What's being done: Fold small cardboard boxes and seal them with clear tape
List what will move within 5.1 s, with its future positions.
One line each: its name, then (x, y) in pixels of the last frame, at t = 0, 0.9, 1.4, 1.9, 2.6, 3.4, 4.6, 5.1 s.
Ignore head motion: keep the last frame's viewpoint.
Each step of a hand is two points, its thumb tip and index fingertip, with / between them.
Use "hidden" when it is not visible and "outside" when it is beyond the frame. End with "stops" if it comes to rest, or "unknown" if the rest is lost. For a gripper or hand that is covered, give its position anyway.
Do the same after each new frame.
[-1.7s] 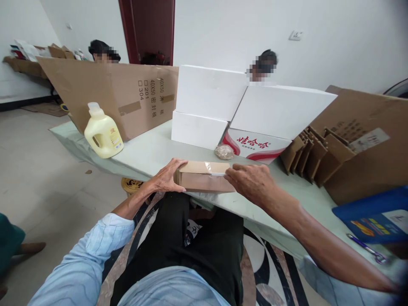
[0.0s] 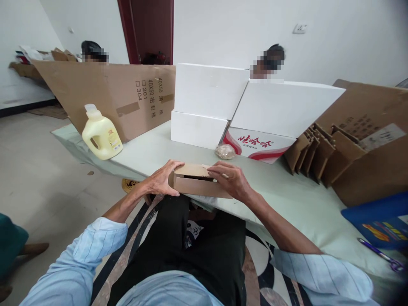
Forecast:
right hand: (210, 171)/(206, 173) (213, 149)/(215, 156) (232, 139)/(235, 145) (227, 148)/(228, 150) (228, 147)/(226, 149) (229, 149)/(230, 150) (242, 148)/(237, 152) (228, 178)/(224, 167)

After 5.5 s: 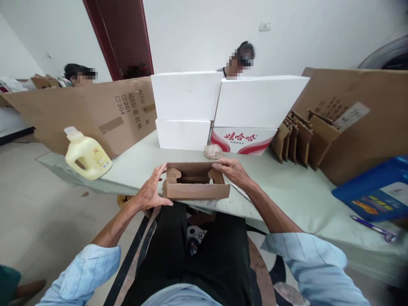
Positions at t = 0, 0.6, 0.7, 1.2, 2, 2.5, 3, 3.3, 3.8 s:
small brown cardboard box: (196, 181) (193, 191) (193, 190) (193, 186) (195, 187) (195, 183) (199, 173) (200, 169) (203, 170)
left hand: (173, 203)/(168, 163) (168, 208)/(176, 175) (168, 207)/(175, 174) (167, 206)/(176, 174) (167, 208)/(175, 178) (173, 193)/(164, 169) (179, 172)/(162, 157) (180, 163)/(161, 146) (173, 170)/(169, 164)
right hand: (212, 164)/(214, 170) (205, 175)/(208, 183) (204, 173)/(212, 183) (206, 170)/(214, 179) (213, 204)/(219, 192) (214, 193)/(219, 182) (221, 174)/(229, 163) (220, 181)/(222, 177) (228, 173)/(226, 172)

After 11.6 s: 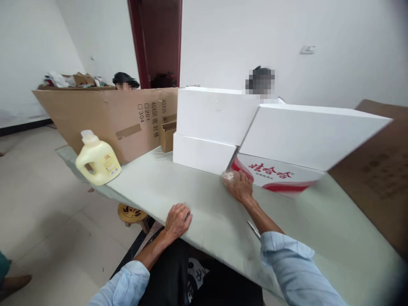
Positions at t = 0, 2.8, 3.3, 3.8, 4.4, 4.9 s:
small brown cardboard box: (168, 136) (168, 136) (169, 134) (153, 157) (176, 193) (212, 232)
left hand: (189, 214)/(189, 216) (163, 139)/(161, 129) (166, 137)/(165, 136) (139, 162)/(135, 166) (158, 200)/(152, 204) (172, 236)/(172, 241)

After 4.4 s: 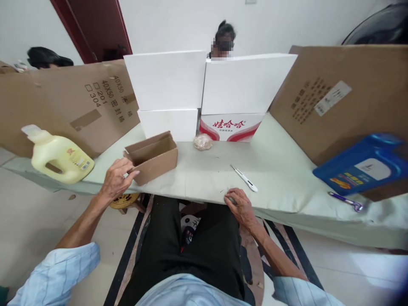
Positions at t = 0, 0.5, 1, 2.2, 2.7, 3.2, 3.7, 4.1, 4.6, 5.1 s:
small brown cardboard box: (152, 157) (189, 178) (186, 182) (189, 183) (173, 173) (173, 174) (173, 176) stops
white utility knife: (245, 178) (245, 178) (245, 178) (245, 178) (244, 166) (243, 153) (197, 168) (194, 169) stops
left hand: (139, 170)/(135, 175) (157, 189)/(158, 194) (154, 188)/(158, 169) (164, 210)/(151, 165) (156, 197)/(137, 162) (155, 197)/(145, 164) (155, 200)/(147, 166) stops
right hand: (227, 197)/(226, 200) (207, 195)/(216, 167) (203, 200)/(214, 168) (210, 171)/(206, 182) unknown

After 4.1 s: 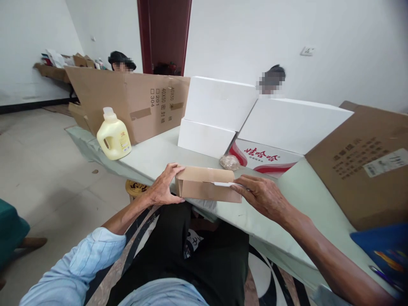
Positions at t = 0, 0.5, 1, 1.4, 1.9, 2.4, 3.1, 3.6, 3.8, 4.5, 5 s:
white utility knife: (224, 184) (227, 183) (225, 183) (224, 182) (231, 182) (238, 181) (231, 182) (262, 180) (265, 190) (275, 216) (275, 216)
left hand: (181, 200)/(186, 167) (181, 200)/(186, 167) (180, 200)/(186, 168) (181, 200)/(186, 168) (180, 199)/(185, 168) (179, 197)/(185, 167) (180, 198)/(187, 167) (178, 198)/(185, 165) (180, 201)/(186, 165) (191, 185)/(195, 171) (207, 184)/(208, 180)
right hand: (233, 184)/(232, 189) (231, 184)/(234, 185) (232, 184)/(232, 183) (233, 182)/(233, 184) (245, 180)/(244, 185) (247, 183)/(244, 183) (240, 180)/(241, 185) (265, 185)/(259, 181) (268, 197)/(265, 195) (230, 192)/(229, 188) (228, 188)/(225, 189)

